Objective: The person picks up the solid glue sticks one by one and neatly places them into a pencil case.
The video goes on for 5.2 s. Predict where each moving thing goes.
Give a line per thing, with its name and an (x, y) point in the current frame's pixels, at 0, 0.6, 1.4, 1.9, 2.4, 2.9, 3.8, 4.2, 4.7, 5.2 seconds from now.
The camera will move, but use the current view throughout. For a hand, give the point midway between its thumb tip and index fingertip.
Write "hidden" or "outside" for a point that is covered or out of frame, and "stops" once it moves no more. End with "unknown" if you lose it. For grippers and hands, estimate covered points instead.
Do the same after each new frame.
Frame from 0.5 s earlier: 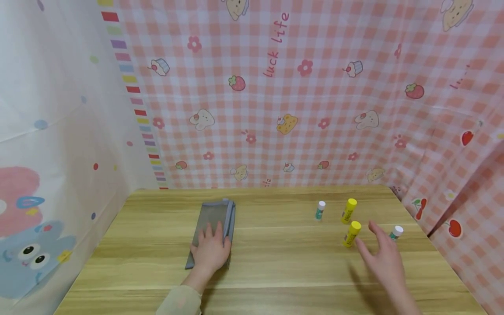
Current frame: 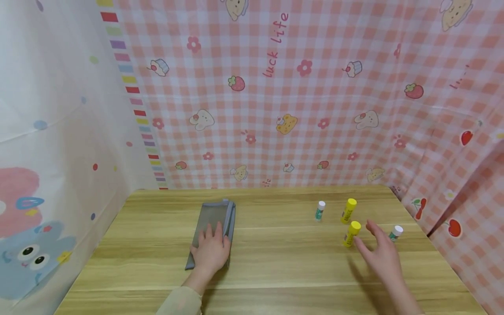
yellow glue stick: (352, 234) (352, 234) (351, 233) (349, 235) (335, 235) (318, 234) (282, 231) (264, 231) (250, 231) (241, 228)
right hand: (356, 226) (351, 225) (347, 227) (345, 227) (333, 225) (316, 224) (280, 222) (264, 222) (251, 222) (243, 219)

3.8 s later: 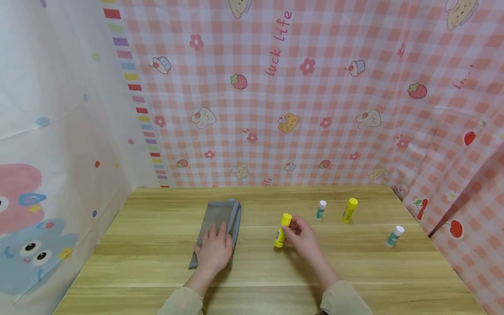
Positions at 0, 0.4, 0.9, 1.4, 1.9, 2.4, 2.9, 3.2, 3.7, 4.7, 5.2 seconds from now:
yellow glue stick: (283, 230) (265, 230) (251, 230) (242, 227) (239, 228) (236, 228) (236, 229) (235, 229) (232, 229) (217, 222) (217, 222)
right hand: (281, 221) (265, 221) (252, 220) (244, 218) (240, 218) (237, 219) (236, 220) (235, 221) (235, 221) (239, 218) (248, 217)

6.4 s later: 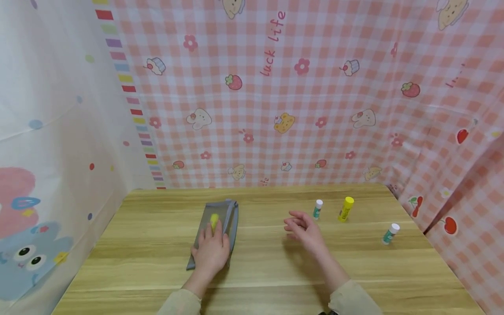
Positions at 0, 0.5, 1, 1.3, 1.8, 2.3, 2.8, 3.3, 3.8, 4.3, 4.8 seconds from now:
right hand: (286, 214) (304, 213) (322, 213) (335, 211) (348, 210) (351, 205) (349, 203) (346, 200) (344, 201) (348, 202) (348, 202)

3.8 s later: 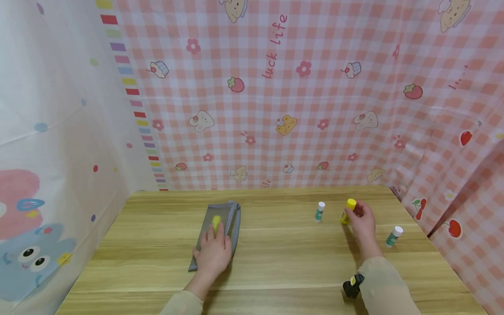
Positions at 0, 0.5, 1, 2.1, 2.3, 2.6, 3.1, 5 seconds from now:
yellow glue stick: (348, 211) (351, 214) (351, 213) (341, 212) (333, 213) (323, 213) (308, 217) (253, 231)
right hand: (347, 203) (351, 204) (351, 204) (339, 202) (332, 202) (322, 204) (306, 207) (254, 218)

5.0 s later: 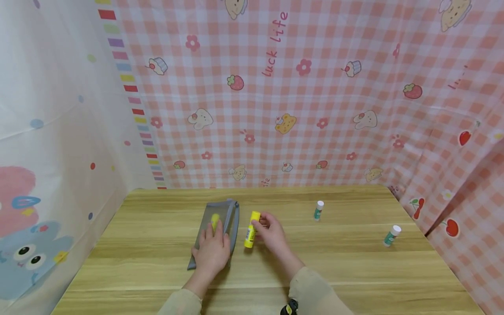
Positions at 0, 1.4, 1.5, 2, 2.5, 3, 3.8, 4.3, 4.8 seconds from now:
yellow glue stick: (252, 229) (239, 229) (238, 230) (237, 230) (236, 230) (237, 231) (221, 219) stops
right hand: (253, 216) (239, 216) (239, 217) (237, 217) (237, 218) (236, 220) (237, 220) (236, 224) (240, 222)

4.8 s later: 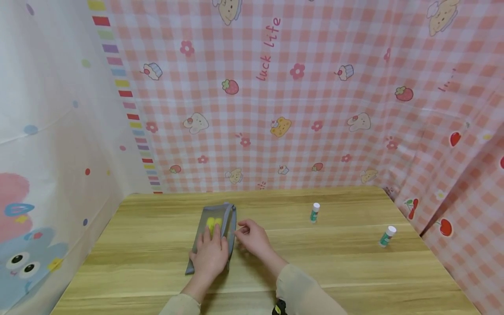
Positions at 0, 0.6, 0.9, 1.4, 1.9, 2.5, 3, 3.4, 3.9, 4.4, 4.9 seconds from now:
right hand: (236, 225) (245, 222) (252, 221) (269, 218) (292, 215) (313, 208) (319, 207) (320, 206) (317, 207) (314, 206) (312, 206)

